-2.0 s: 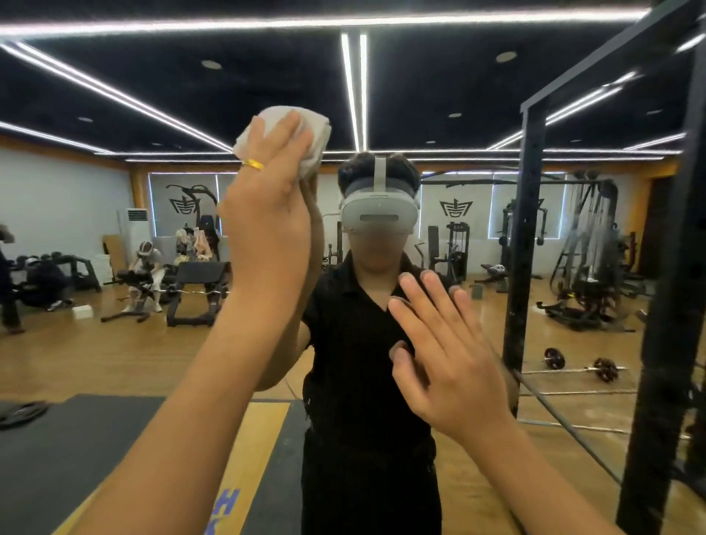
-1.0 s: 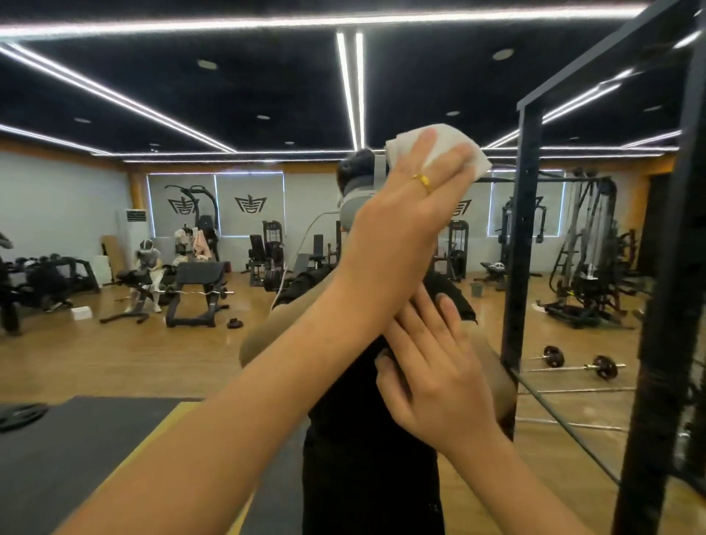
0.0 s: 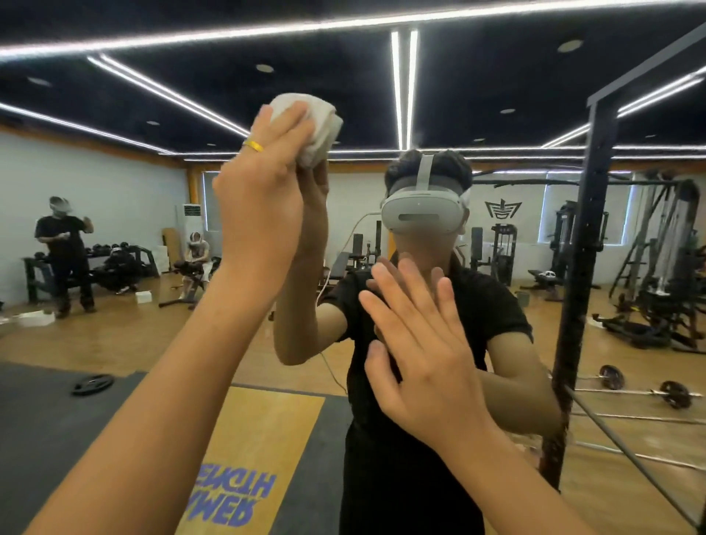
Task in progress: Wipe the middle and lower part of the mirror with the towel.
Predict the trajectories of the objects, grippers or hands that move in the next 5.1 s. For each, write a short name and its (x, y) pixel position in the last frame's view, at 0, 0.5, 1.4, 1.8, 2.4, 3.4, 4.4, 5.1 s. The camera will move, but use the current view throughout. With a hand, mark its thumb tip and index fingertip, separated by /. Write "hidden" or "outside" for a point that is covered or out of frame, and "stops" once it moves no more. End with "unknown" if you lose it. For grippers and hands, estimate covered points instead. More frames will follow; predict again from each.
folded white towel: (301, 126) (376, 126) (284, 137) (311, 139) (250, 158) (267, 104) (156, 124) (157, 102)
left hand: (291, 151)/(299, 120) (372, 180)/(392, 143) (291, 173)/(298, 137) (311, 180)/(327, 143) (257, 197)/(264, 160) (268, 139)/(275, 108) (165, 144)/(172, 121) (173, 131)/(174, 105)
right hand: (374, 333)/(366, 282) (359, 326)/(348, 282) (358, 327)/(350, 284) (356, 327)/(347, 284) (356, 327)/(350, 284) (355, 331)/(344, 288) (224, 285)/(215, 256) (228, 284)/(214, 255)

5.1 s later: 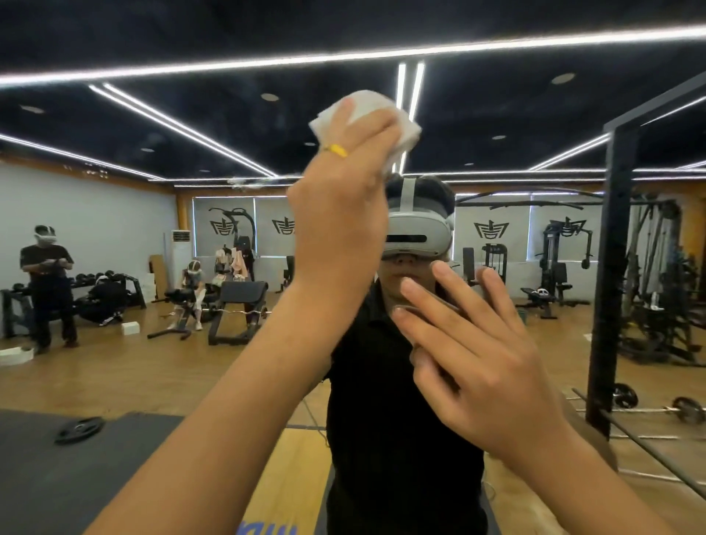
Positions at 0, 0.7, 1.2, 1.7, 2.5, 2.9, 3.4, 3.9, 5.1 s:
folded white towel: (365, 121) (268, 118) (370, 134) (290, 140) (205, 166) (201, 195) (251, 129) (186, 141) (90, 184)
left hand: (377, 156)/(383, 125) (287, 131)/(288, 108) (365, 177)/(377, 143) (306, 156)/(315, 135) (220, 204)/(215, 156) (208, 237)/(211, 190) (256, 162)/(270, 134) (204, 165)/(207, 121) (92, 211)/(95, 172)
right hand: (422, 341)/(399, 304) (415, 344)/(398, 307) (406, 348)/(401, 308) (406, 348)/(401, 308) (285, 340)/(272, 291) stops

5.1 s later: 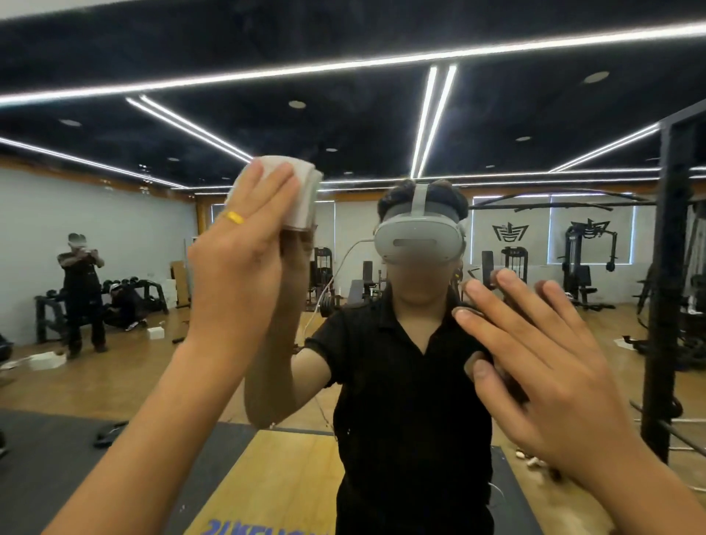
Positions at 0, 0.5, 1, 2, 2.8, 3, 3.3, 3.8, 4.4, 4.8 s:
folded white towel: (278, 190) (325, 182) (319, 181) (307, 167) (283, 201) (329, 150) (326, 152) (255, 196) (246, 188) (242, 232)
left hand: (280, 218)/(282, 177) (332, 225)/(346, 174) (306, 219)/(295, 161) (167, 346)/(146, 293) stops
right hand: (479, 353)/(461, 306) (479, 350)/(462, 305) (346, 258)/(321, 191) (301, 181)/(315, 149) (290, 219)/(290, 175) (318, 167)/(341, 125) (321, 179)/(336, 131) (264, 221)/(249, 186) (250, 214)/(239, 170) (249, 266)/(229, 230)

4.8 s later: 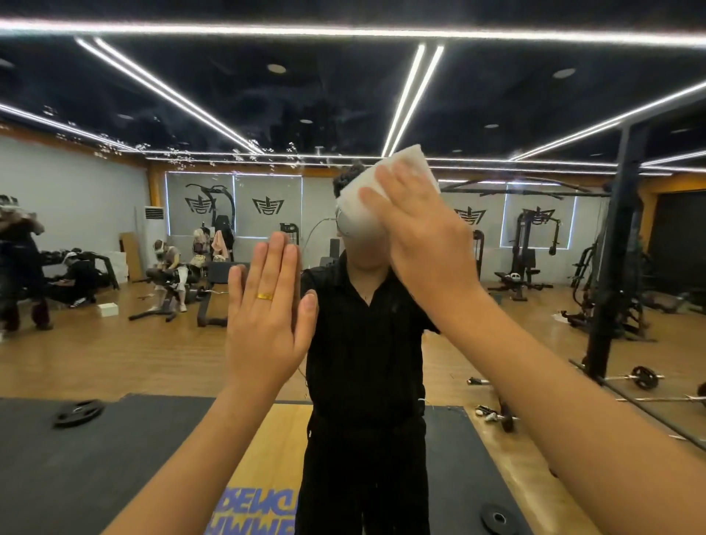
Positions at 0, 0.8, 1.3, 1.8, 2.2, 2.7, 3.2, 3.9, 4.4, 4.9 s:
folded white towel: (386, 191) (386, 173) (324, 133) (300, 152) (298, 102) (283, 152) (207, 138) (167, 111) (233, 174) (273, 160)
left hand: (303, 291)/(284, 243) (232, 295)/(205, 240) (171, 287)/(143, 237) stops
right hand: (388, 222)/(375, 189) (385, 201)/(390, 154) (321, 166)/(317, 118) (298, 179)/(291, 137) (289, 120)/(293, 86) (285, 190)/(267, 145) (212, 184)/(187, 140) (179, 150)/(157, 109) (236, 207)/(221, 164) (259, 191)/(266, 148)

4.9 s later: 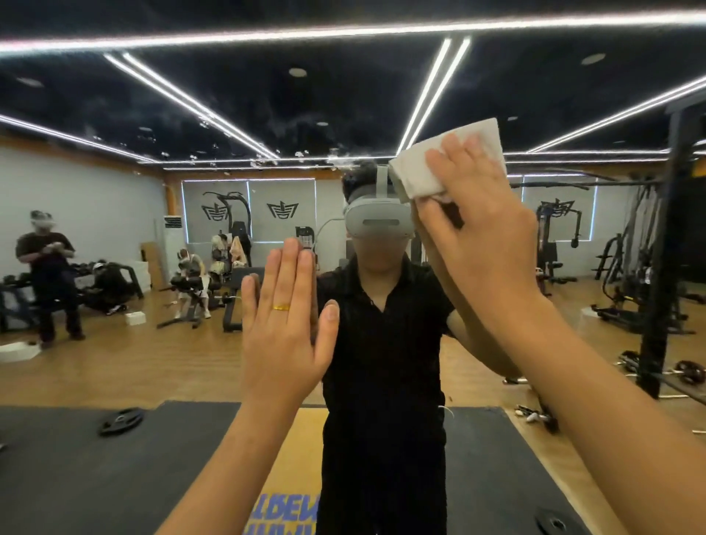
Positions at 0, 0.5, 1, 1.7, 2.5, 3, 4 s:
folded white towel: (450, 161) (447, 157) (387, 177) (278, 114) (317, 175) (237, 148) (349, 191)
left hand: (324, 301)/(296, 250) (223, 295)/(183, 239) (193, 293)/(158, 243) stops
right hand: (431, 196)/(439, 149) (430, 176)/(434, 142) (394, 203)/(375, 169) (279, 145)/(254, 123) (322, 204)/(304, 161) (254, 179)/(241, 138) (351, 220)/(346, 179)

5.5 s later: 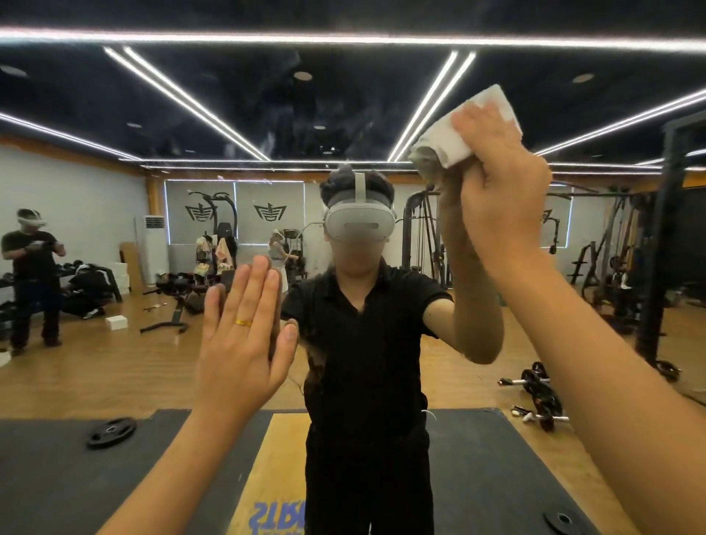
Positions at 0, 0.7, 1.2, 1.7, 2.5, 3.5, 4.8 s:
folded white towel: (467, 130) (359, 136) (310, 176) (344, 148) (337, 134) (384, 152) (226, 143)
left hand: (286, 319)/(265, 267) (284, 319)/(266, 268) (284, 319)/(266, 268) (285, 317)/(266, 267) (202, 298)/(188, 248) stops
right hand: (465, 147)/(461, 115) (351, 157)/(352, 118) (317, 209)/(300, 167) (344, 178)/(335, 138) (336, 148)/(338, 120) (392, 181)/(382, 146) (231, 174)/(229, 128)

